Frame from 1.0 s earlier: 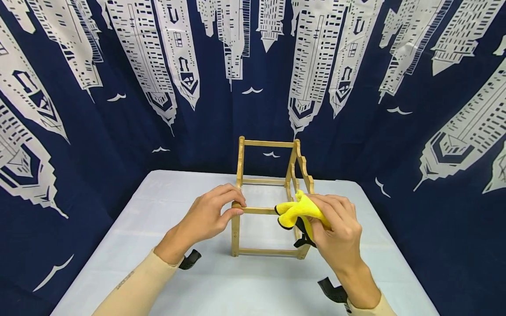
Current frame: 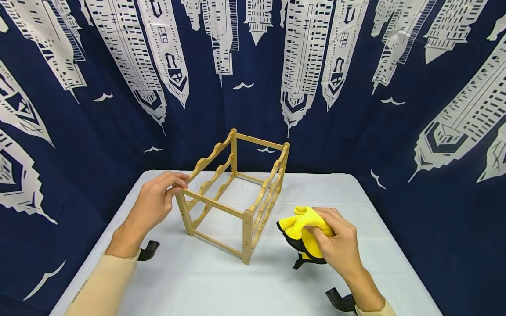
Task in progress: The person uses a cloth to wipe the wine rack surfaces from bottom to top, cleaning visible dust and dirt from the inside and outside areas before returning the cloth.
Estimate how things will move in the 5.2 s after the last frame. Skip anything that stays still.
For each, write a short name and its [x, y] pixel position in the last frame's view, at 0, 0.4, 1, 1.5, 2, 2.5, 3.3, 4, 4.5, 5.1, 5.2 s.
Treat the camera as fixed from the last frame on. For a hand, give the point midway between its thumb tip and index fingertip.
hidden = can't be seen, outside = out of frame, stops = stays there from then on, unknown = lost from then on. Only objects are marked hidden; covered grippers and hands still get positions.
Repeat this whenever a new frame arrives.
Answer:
yellow cloth with black trim: [306, 234] [283, 237] [247, 238] [243, 255] [243, 268] [244, 260] [247, 247] [290, 225] [305, 221] stops
left hand: [189, 188] [200, 193] [243, 209] [244, 216] [243, 217] [243, 215] [247, 216] [244, 216] [242, 214] [241, 208] [237, 207]
right hand: [313, 218] [286, 223] [252, 225] [250, 244] [247, 257] [250, 249] [253, 234] [298, 213] [316, 209] [316, 212] [315, 213]

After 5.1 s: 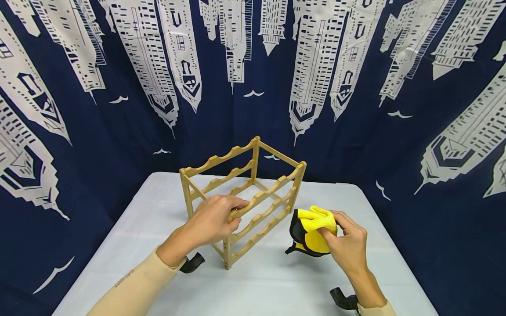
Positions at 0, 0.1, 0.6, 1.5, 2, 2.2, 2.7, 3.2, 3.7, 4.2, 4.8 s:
wooden wine rack: [244, 195] [247, 195] [254, 196] [264, 199] stops
yellow cloth with black trim: [313, 231] [312, 231] [307, 233] [273, 241] [244, 248] [238, 247] [221, 247] [222, 248] [223, 252] [226, 254] [241, 257]
left hand: [250, 212] [246, 211] [236, 208] [232, 200] [222, 197] stops
right hand: [323, 219] [323, 220] [318, 222] [278, 231] [249, 239] [245, 239] [225, 236] [223, 235] [223, 238] [227, 242] [241, 243]

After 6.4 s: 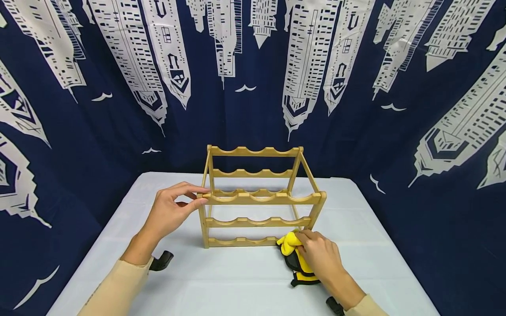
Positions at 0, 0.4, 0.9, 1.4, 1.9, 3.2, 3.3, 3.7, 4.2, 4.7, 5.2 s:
yellow cloth with black trim: [299, 256] [298, 252] [273, 239] [233, 234] [211, 229] [214, 234] [217, 234] [227, 235] [235, 233] [246, 234] [259, 237]
right hand: [302, 241] [302, 239] [281, 224] [240, 221] [220, 214] [213, 224] [216, 224] [228, 225] [240, 218] [252, 219] [261, 225]

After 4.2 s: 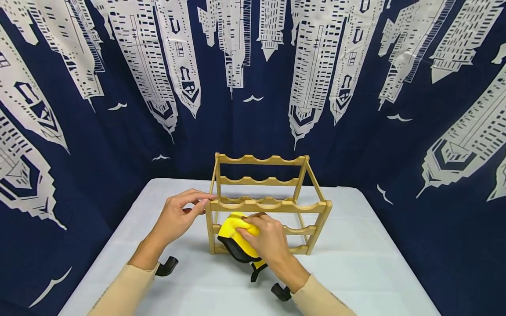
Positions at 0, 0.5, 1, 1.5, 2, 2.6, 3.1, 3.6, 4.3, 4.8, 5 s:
yellow cloth with black trim: [241, 239] [252, 241] [265, 243] [270, 242] [278, 240] [293, 243] [306, 239] [307, 239] [274, 232] [238, 216] [228, 215]
right hand: [246, 224] [258, 226] [267, 231] [274, 227] [283, 226] [299, 231] [311, 230] [314, 231] [282, 226] [244, 210] [233, 205]

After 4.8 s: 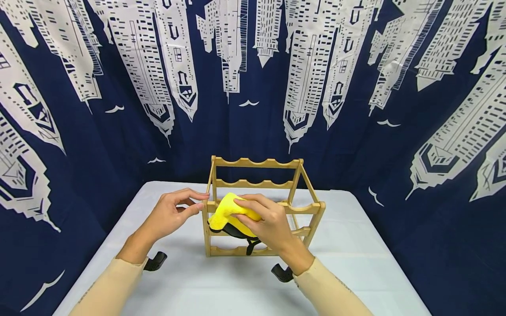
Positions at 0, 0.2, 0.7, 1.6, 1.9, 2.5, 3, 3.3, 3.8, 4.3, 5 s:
yellow cloth with black trim: [235, 216] [225, 215] [217, 217] [266, 218] [271, 218] [288, 218] [304, 220] [314, 218] [324, 218] [339, 233] [319, 245]
right hand: [240, 210] [230, 206] [218, 207] [269, 211] [275, 208] [295, 206] [310, 209] [320, 206] [331, 203] [345, 215] [326, 239]

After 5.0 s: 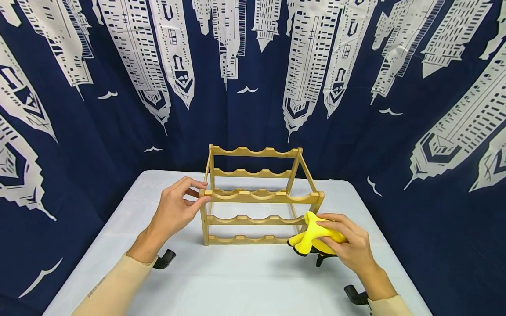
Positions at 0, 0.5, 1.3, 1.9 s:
yellow cloth with black trim: [317, 236] [287, 240] [252, 240] [249, 248]
left hand: [213, 195] [215, 189] [219, 183] [219, 183]
right hand: [325, 231] [289, 233] [250, 229] [252, 228]

